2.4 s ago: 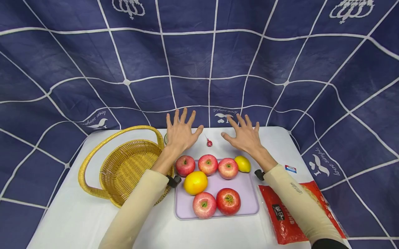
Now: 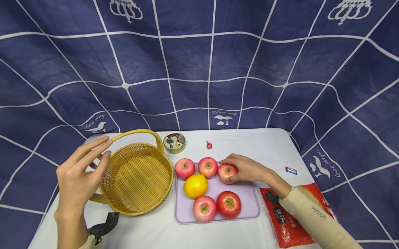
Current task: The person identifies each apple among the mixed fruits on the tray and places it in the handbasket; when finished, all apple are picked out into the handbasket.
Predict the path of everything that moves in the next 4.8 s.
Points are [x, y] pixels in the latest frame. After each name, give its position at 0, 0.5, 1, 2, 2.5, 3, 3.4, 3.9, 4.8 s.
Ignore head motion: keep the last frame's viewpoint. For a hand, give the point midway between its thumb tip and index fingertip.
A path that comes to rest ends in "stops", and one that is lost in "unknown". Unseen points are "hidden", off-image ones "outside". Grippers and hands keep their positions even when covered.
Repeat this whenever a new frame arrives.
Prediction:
pink-red apple: [228, 173] [227, 176] [226, 177] [226, 178] [225, 177] [224, 176] [222, 175] [219, 174] [207, 175]
left hand: [101, 148] [96, 149] [95, 151] stops
right hand: [222, 174] [221, 179] [219, 183] [219, 183] [218, 182] [216, 181] [214, 180] [210, 178] [198, 180]

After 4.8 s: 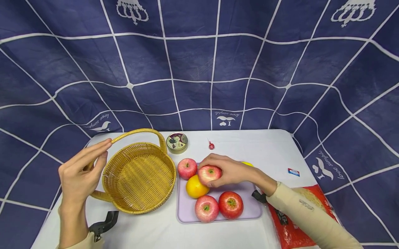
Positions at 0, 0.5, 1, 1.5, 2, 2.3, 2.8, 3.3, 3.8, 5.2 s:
pink-red apple: [209, 175] [199, 176] [189, 173] [179, 172] [171, 171] [165, 174] [157, 172] [153, 171] [147, 171] [139, 172]
right hand: [200, 180] [189, 181] [178, 179] [168, 177] [160, 175] [154, 178] [147, 177] [143, 176] [137, 175] [127, 176]

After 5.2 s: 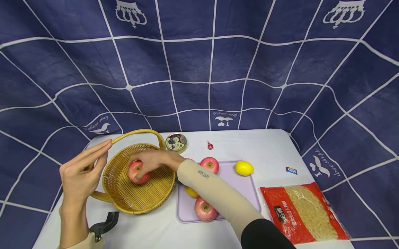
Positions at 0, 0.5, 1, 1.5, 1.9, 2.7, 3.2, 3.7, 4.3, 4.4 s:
pink-red apple: [139, 172] [137, 169] [134, 171] [130, 172] [129, 172] stops
right hand: [127, 177] [124, 173] [121, 176] [120, 174] [119, 173] [119, 171] [120, 171] [118, 175] [125, 181] [128, 181]

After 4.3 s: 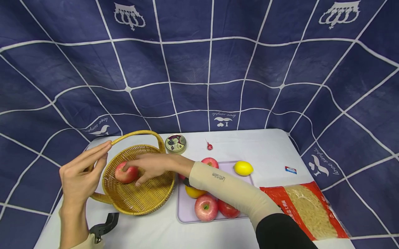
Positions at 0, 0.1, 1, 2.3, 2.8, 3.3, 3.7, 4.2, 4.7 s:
large deep red apple: [228, 210] [228, 210] [228, 210] [228, 210] [224, 199] [224, 201] stops
right hand: [125, 181] [128, 182] [167, 177] [217, 202] [224, 209] stops

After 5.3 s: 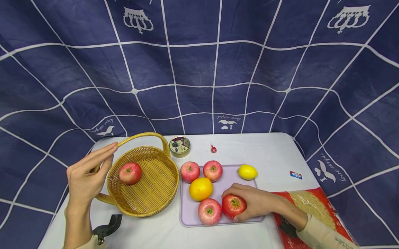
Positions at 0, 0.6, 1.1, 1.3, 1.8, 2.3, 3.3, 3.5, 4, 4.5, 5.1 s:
large deep red apple: [234, 207] [234, 205] [232, 204] [231, 204] [228, 201] [223, 202] [211, 199] [208, 196] [203, 193] [196, 189] [185, 183]
right hand: [227, 212] [227, 211] [226, 210] [225, 210] [221, 208] [216, 207] [204, 205] [200, 204] [195, 199] [188, 195] [176, 189]

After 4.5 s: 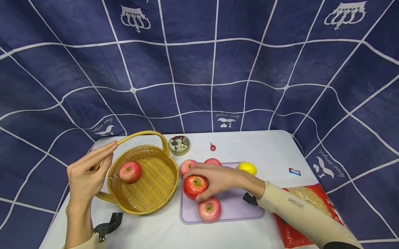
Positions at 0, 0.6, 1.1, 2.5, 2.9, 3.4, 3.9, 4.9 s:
large deep red apple: [195, 187] [185, 181] [178, 180] [168, 174] [163, 174] [157, 173] [153, 170] [147, 169]
right hand: [187, 192] [176, 187] [169, 185] [159, 180] [154, 179] [148, 177] [144, 174] [139, 172]

